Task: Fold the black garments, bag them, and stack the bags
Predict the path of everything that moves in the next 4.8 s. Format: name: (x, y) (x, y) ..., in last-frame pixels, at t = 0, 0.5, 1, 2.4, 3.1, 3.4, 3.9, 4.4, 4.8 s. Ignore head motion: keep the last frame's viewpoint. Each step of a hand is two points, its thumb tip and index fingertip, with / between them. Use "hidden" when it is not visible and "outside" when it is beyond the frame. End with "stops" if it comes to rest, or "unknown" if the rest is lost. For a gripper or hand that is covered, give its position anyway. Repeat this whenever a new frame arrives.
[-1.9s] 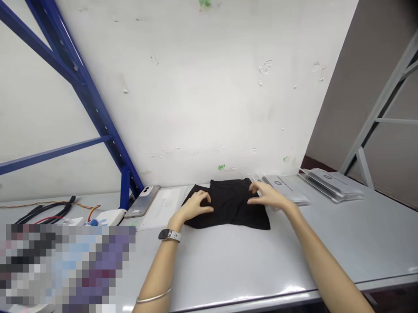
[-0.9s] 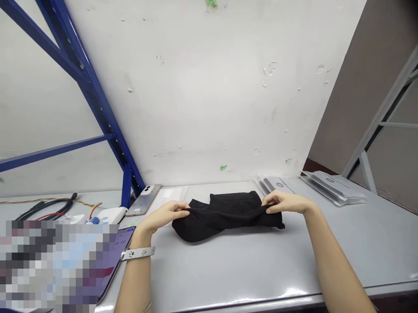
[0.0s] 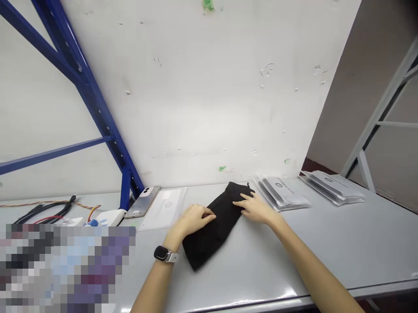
black garment: (217, 224) (218, 222) (218, 204) (220, 205) (220, 211) (229, 210) (231, 206) (224, 206) (223, 215)
frosted plastic zip bag with logo: (164, 207) (164, 207) (164, 207) (164, 207) (163, 209) (164, 208) (187, 216) (194, 215) (196, 214)
left hand: (215, 215)/(217, 218) (216, 217)/(221, 209) (206, 203)/(214, 206) (214, 216)/(217, 209) (193, 200)/(194, 198) (180, 208)/(179, 208) (204, 214)/(204, 217) (212, 213)/(214, 217) (212, 207)/(213, 213)
right hand: (244, 210)/(232, 205) (235, 241)/(217, 219) unknown

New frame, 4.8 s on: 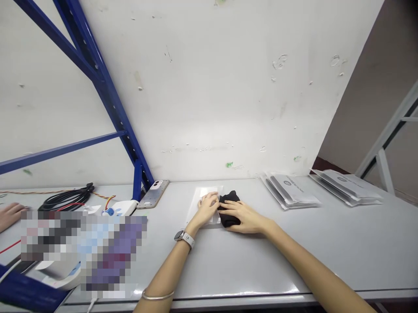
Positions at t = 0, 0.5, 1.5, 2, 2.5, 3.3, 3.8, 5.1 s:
black garment: (229, 210) (224, 203) (226, 198) (228, 207) hidden hidden hidden hidden
frosted plastic zip bag with logo: (204, 206) (202, 204) (207, 197) (213, 199) (224, 193) (233, 193) stops
left hand: (218, 202)/(220, 207) (216, 200)/(218, 206) (219, 199)/(225, 194) (224, 200)/(230, 195) (224, 205)/(230, 204) (229, 209)/(234, 208) (229, 210)/(233, 207) (226, 207)/(228, 208)
right hand: (228, 230)/(217, 213) (217, 219)/(210, 211) (214, 204)/(208, 200) (224, 221)/(218, 205) (223, 202)/(220, 192) (238, 210)/(236, 208) (233, 206)/(230, 205) (230, 210)/(231, 213)

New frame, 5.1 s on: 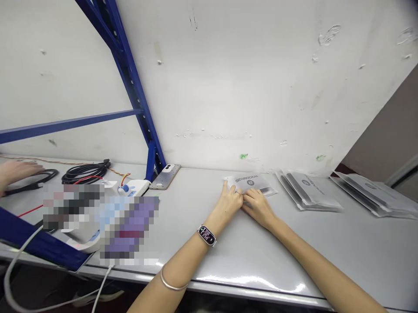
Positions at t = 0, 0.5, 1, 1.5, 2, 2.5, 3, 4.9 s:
frosted plastic zip bag with logo: (250, 185) (250, 185) (249, 185) (249, 186) (250, 186) (256, 192) (252, 191) (312, 181)
left hand: (238, 199)/(239, 199) (243, 202)/(243, 202) (245, 204)/(245, 206) (244, 204)/(245, 207) (239, 202)/(241, 204) (240, 186)/(243, 182) (250, 187)/(249, 178) (228, 190)/(226, 181)
right hand: (241, 202)/(242, 205) (244, 201)/(245, 206) (245, 202)/(246, 207) (263, 194)/(263, 200) (281, 191)/(282, 196) (262, 184)/(259, 175) (249, 191)/(248, 179) (323, 184)/(323, 177)

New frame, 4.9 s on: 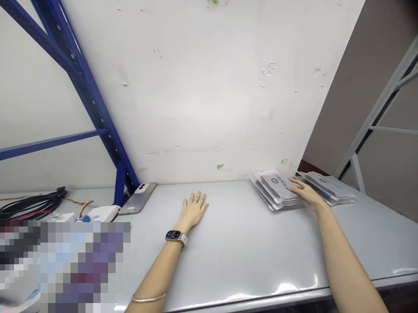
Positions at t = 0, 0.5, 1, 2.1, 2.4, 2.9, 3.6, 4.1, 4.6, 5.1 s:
frosted plastic zip bag with logo: (280, 184) (274, 188) (273, 190) (277, 189) (277, 189) (277, 189) (277, 189) (277, 189) (277, 189) (264, 187)
right hand: (288, 186)/(288, 180) (269, 186)/(268, 179) (264, 190)/(263, 181) (241, 202)/(238, 188) (229, 218)/(225, 203) (229, 218)/(224, 205) (229, 219)/(221, 211) (231, 218)/(221, 213) (247, 198)/(240, 186) (259, 192)/(256, 191)

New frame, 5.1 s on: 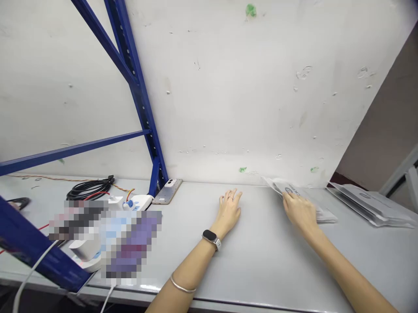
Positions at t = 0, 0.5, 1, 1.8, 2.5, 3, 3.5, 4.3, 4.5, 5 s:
frosted plastic zip bag with logo: (291, 192) (231, 203) (229, 201) (250, 195) (251, 195) (250, 195) (251, 196) (251, 197) (248, 199) (245, 211)
left hand: (238, 207)/(243, 194) (234, 210)/(245, 200) (254, 217)/(253, 218) (228, 198)/(230, 202) (227, 201)/(229, 204) (226, 202)/(229, 204) (226, 201)/(229, 205) (241, 210)/(245, 213) (252, 219)/(255, 223) (245, 201)/(246, 195)
right hand: (285, 198)/(280, 196) (259, 212)/(254, 214) (254, 213)/(257, 221) (278, 200)/(278, 207) (278, 201)/(279, 209) (278, 201)/(279, 209) (280, 202)/(280, 209) (267, 206)/(262, 206) (265, 206)/(260, 202) (257, 217)/(251, 206)

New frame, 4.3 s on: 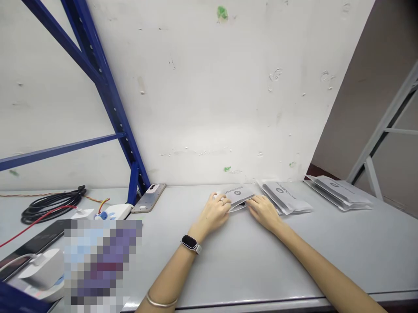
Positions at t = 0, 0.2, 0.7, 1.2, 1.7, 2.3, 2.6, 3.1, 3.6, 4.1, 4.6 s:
frosted plastic zip bag with logo: (235, 197) (232, 200) (229, 212) (229, 212) (229, 212) (229, 213) (229, 213) (224, 212) (189, 210) (182, 210) (173, 203)
left hand: (226, 211)/(230, 214) (236, 218)/(240, 223) (230, 202)/(230, 196) (231, 206)/(230, 197) (231, 207)/(233, 198) (229, 206)/(231, 198) (229, 208)/(230, 198) (224, 210)/(224, 199) (189, 205)/(188, 202) (208, 207)/(199, 199) (188, 205)/(191, 192)
right hand: (251, 205)/(247, 204) (249, 205)/(245, 201) (242, 216)/(237, 206) (241, 215)/(234, 209) (242, 212)/(238, 214) (251, 209)/(246, 211) (258, 212)/(255, 214) (262, 214)/(260, 217) (266, 208)/(261, 211) (254, 201)/(255, 203) (251, 205)/(256, 206)

